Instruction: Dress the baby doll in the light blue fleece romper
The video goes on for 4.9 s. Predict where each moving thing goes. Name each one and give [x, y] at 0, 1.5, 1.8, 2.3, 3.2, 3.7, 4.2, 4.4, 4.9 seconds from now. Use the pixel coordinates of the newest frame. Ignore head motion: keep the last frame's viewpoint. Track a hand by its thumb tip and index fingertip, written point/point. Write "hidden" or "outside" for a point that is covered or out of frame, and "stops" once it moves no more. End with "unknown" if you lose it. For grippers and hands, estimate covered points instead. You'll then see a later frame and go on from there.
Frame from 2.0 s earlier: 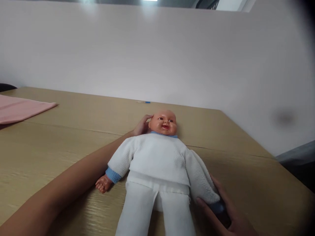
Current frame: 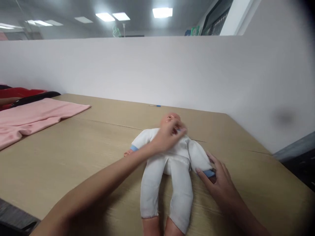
light blue fleece romper: hidden outside hidden hidden [177, 196] [173, 176] [173, 167] [177, 167] [181, 182]
left hand: [187, 130]/[186, 131] outside unknown
right hand: [199, 165]/[205, 153] outside unknown

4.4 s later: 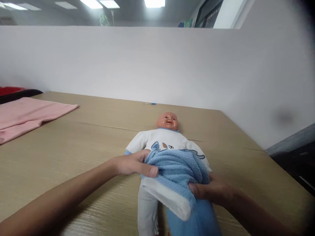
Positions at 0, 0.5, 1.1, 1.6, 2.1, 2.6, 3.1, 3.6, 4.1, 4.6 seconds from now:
light blue fleece romper: [178, 180] [185, 205] outside [170, 219] [171, 203] [157, 221] [156, 217] [162, 213] [163, 207] [167, 201]
left hand: [158, 174]/[166, 177] [165, 196]/[160, 206] [156, 233]/[157, 208] [154, 206]/[155, 187] [158, 190]/[157, 175] [144, 214]/[145, 203] [142, 210]/[143, 212] [142, 212]/[143, 182] [140, 199]/[145, 177] [142, 188]/[153, 175]
right hand: [189, 189]/[161, 172] outside/[162, 180] outside/[180, 228] [173, 215]/[169, 203] [170, 191]/[172, 189] [160, 223]/[155, 207] [163, 225]/[154, 196] [168, 216]/[159, 183] [165, 206]/[160, 178] [165, 197]/[158, 181]

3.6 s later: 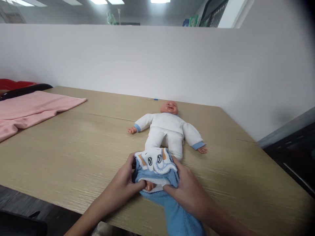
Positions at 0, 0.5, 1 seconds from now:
light blue fleece romper: [161, 180] [162, 175] [166, 171]
left hand: [145, 179]/[146, 158] [144, 169]/[148, 154] [146, 162]/[155, 154]
right hand: [166, 182]/[160, 160] [164, 175]/[160, 155] [164, 169]/[159, 157]

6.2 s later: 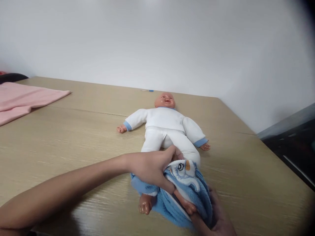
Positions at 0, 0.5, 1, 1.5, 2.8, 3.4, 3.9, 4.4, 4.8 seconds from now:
baby doll in white top: [165, 130] [165, 130] [165, 130] [165, 130] [165, 130] [168, 132] [169, 134] [171, 137] [171, 138]
light blue fleece romper: [180, 191] [171, 176] [168, 174] [167, 166] [172, 170] [168, 161] [171, 160] [171, 164] [171, 166]
left hand: [175, 197]/[181, 164] [171, 184]/[175, 173] [162, 178]/[164, 158] [148, 149]/[149, 147] [148, 147]/[148, 146] [153, 133]/[148, 136] [151, 130]/[147, 136] [149, 133]/[149, 134] [152, 134]/[148, 135]

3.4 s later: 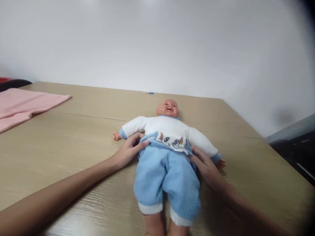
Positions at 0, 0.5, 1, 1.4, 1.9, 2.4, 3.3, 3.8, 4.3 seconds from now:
baby doll in white top: [167, 140] [168, 141] [170, 145] [169, 146] [167, 142] [168, 140] [166, 142] [165, 136] [168, 139]
light blue fleece romper: [167, 170] [170, 170] [171, 175] [170, 177] [168, 170] [166, 170] [169, 172] [166, 165] [171, 172]
left hand: [151, 140]/[146, 143] [149, 137]/[145, 143] [146, 140]/[147, 141] [150, 142]/[146, 143] [152, 134]/[150, 138] [144, 137]/[147, 137] [145, 143]/[141, 144] [144, 135]/[148, 138] [143, 132]/[148, 135]
right hand: [183, 153]/[184, 154] [190, 151]/[188, 153] [193, 149]/[184, 143] [192, 151]/[189, 151] [181, 141]/[181, 145] [194, 148]/[187, 151] [188, 158]/[185, 155] unknown

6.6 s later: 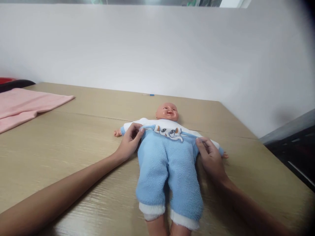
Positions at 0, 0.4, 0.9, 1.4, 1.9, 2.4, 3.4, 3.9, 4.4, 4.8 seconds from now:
baby doll in white top: [167, 142] [167, 142] [167, 140] [166, 138] [162, 140] [160, 138] [160, 138] [159, 137] [162, 138] [162, 139]
light blue fleece romper: [168, 169] [168, 166] [166, 162] [162, 161] [161, 164] [158, 163] [159, 163] [158, 161] [161, 161] [162, 163]
left hand: [145, 128]/[143, 130] [141, 127]/[141, 129] [141, 127]/[141, 126] [142, 133]/[143, 130] [132, 129]/[134, 128] [132, 122]/[132, 123] [142, 118]/[140, 121] unknown
right hand: [196, 137]/[195, 144] [178, 124]/[178, 116] [141, 126]/[130, 126] [146, 120]/[137, 114] [144, 115]/[149, 121] [144, 118]/[149, 120] [145, 118]/[151, 117] [149, 115]/[155, 116] [152, 121]/[157, 123] [156, 123]/[159, 125]

